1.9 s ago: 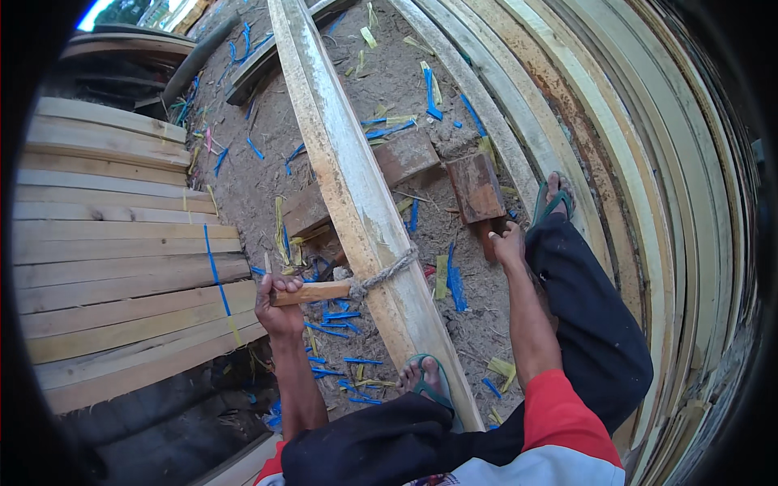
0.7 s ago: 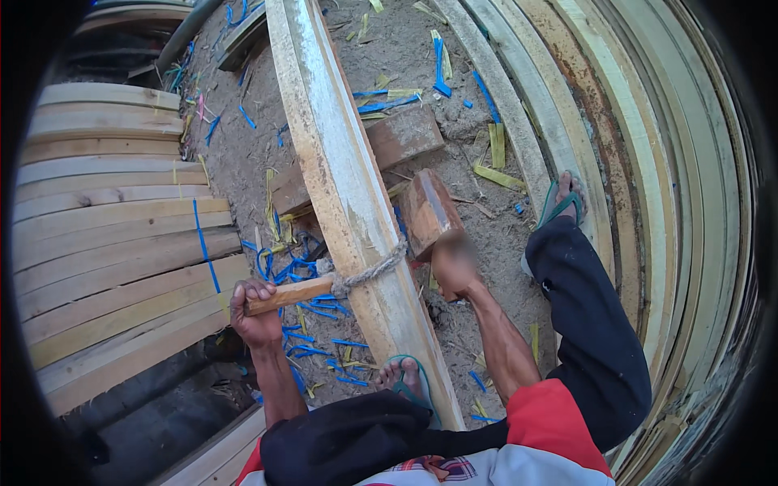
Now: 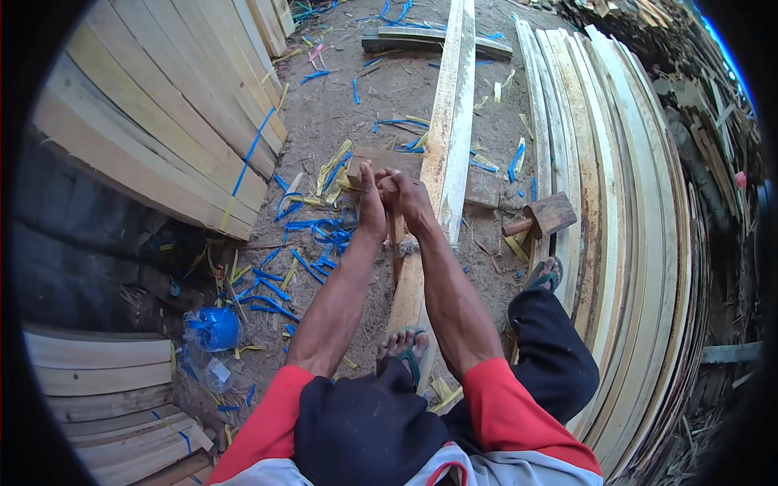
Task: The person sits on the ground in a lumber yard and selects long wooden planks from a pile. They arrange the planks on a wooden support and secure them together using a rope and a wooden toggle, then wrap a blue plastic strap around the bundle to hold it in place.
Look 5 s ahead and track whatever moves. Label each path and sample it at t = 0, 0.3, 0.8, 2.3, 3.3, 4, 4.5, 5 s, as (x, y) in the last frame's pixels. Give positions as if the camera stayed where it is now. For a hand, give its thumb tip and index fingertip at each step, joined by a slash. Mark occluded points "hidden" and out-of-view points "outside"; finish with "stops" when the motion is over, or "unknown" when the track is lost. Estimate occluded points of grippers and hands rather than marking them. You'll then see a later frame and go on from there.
wooden toggle stick: (395, 219) (400, 225) (383, 208) (382, 209) (382, 228) (385, 225) (379, 232) (389, 222)
long blue plastic strap: hidden hidden hidden hidden (328, 242) (330, 258) (260, 271) (265, 276)
left hand: (350, 170)/(366, 167) (330, 278)/(339, 277) (211, 385)/(221, 382) (385, 199)/(388, 198) (343, 284)/(348, 289) (327, 276)/(326, 276) (254, 268)/(253, 272) (245, 301)/(241, 276)
right hand: (387, 172)/(374, 178) (409, 158)/(391, 173) (384, 152)/(371, 168) (380, 196)/(362, 203) (401, 202)/(389, 213) (394, 207)/(381, 222) (396, 203)/(387, 210) (253, 224)/(258, 244)

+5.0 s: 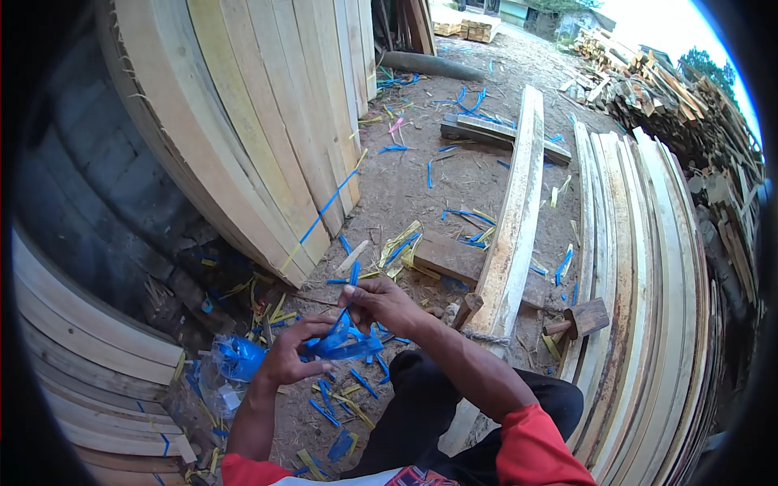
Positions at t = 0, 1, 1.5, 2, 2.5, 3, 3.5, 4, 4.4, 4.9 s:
long blue plastic strap: (343, 338) (395, 350) (400, 337) (405, 322) (472, 299) (461, 348) (453, 349) (473, 327) (484, 322) (482, 318)
left hand: (317, 356)/(317, 331) (423, 292)/(422, 291) (429, 325)/(430, 327) (434, 310)/(430, 314) (479, 310)/(480, 312) (451, 327)/(448, 334) (442, 321)/(439, 327) (398, 293)/(388, 301) (447, 313)/(440, 316) (413, 306)/(404, 308)
right hand: (350, 288)/(347, 306) (495, 319)/(478, 323) (475, 330)/(463, 329) (505, 332)/(505, 328) (422, 277)/(422, 263) (501, 319)/(491, 321) (483, 324)/(475, 324) (501, 319)/(496, 327) (569, 332)/(566, 348) (511, 304)/(514, 308)

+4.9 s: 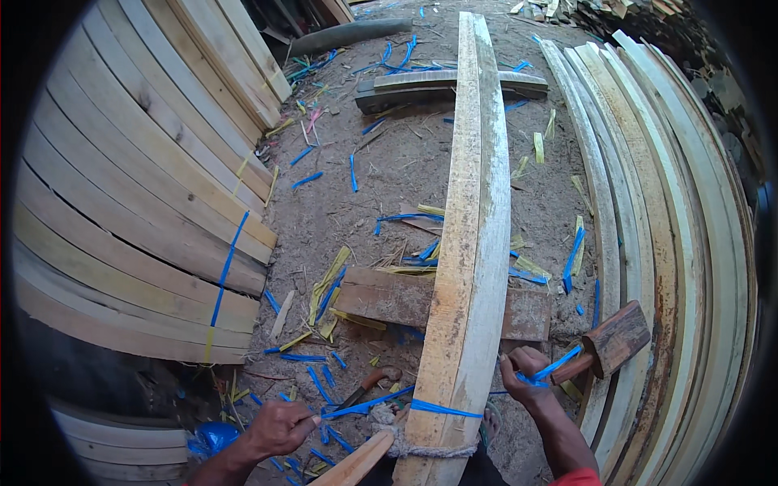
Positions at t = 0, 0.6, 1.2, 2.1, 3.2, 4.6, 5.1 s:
long blue plastic strap: (444, 409) (455, 409) (452, 410) (451, 414) (448, 409) (425, 418) (401, 441)
left hand: (321, 421)/(311, 423) (405, 399)/(396, 401) (372, 404)/(366, 407) (400, 391)/(391, 397) (325, 411)/(321, 413) (333, 378)/(332, 374) (413, 377)/(416, 371)
right hand: (502, 362)/(509, 363) (509, 478)/(505, 478) (516, 425)/(523, 429) (545, 475)/(541, 484) (509, 363)/(512, 366) (598, 476)/(599, 474) unknown

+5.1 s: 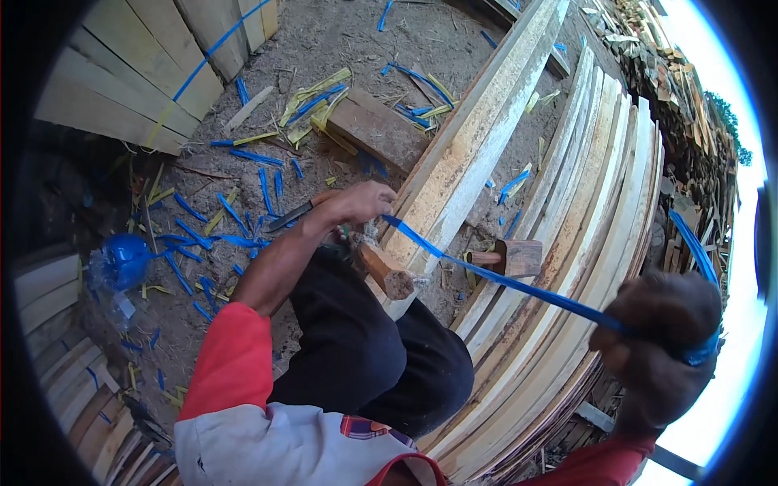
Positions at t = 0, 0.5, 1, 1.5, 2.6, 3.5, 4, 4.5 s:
long blue plastic strap: (438, 253) (403, 229) (410, 242) (396, 248) (393, 236) (397, 247) (405, 238) (399, 236)
left hand: (391, 208)/(388, 204) (361, 210)/(360, 217) (386, 214)/(377, 216) (364, 216)/(356, 218) (360, 211)/(352, 211) (365, 224)/(360, 219) (374, 211)/(374, 212) (361, 213)/(364, 215)
right hand: (610, 331)/(609, 311) (373, 104)/(384, 101) (491, 452)/(475, 448) (579, 181)/(558, 186) (484, 387)/(470, 388) (491, 333)/(470, 335) (442, 432)/(429, 431) (536, 208)/(533, 202)

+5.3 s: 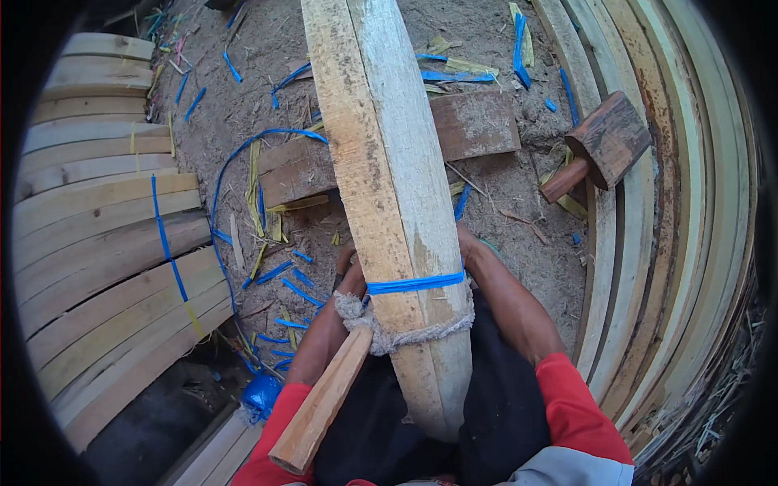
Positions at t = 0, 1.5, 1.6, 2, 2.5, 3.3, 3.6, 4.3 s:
long blue plastic strap: (416, 284) (415, 284) (415, 283) (395, 205) (427, 270) (450, 275) (425, 283) (416, 284)
left hand: (395, 242)/(396, 240) (292, 292)/(306, 334) (300, 298)/(320, 335) (406, 321)/(415, 302) (352, 265)/(362, 276) (407, 237)/(413, 234) (367, 221)/(378, 238) (273, 327)/(299, 359)
right hand: (424, 219)/(408, 224) (485, 228)/(477, 243) (478, 222)/(470, 242) (293, 296)/(330, 315) unknown

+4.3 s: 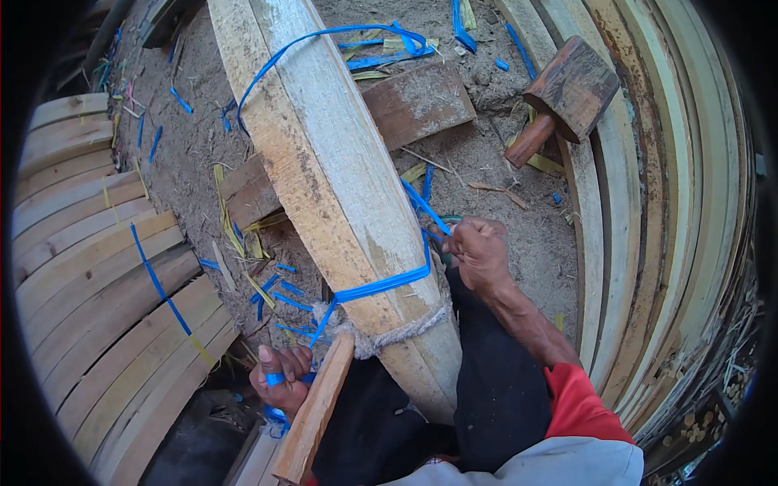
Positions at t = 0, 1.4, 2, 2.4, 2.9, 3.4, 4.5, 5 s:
long blue plastic strap: (383, 284) (419, 252) (390, 272) (388, 281) (364, 293) (297, 290) (312, 289) (303, 296)
left hand: (258, 353)/(290, 378) (374, 234)/(385, 239) (237, 319)/(277, 345) (272, 356)/(307, 382) (267, 351)/(308, 352) (284, 351)/(260, 343) (314, 248)/(319, 241) (347, 274)/(335, 253)
right hand: (451, 228)/(451, 251) (395, 215)/(385, 225) (447, 198)/(444, 216) (442, 215)/(453, 231) (400, 301)/(404, 299) (327, 299)/(340, 301) (314, 290)/(304, 290) (306, 300)/(299, 295)

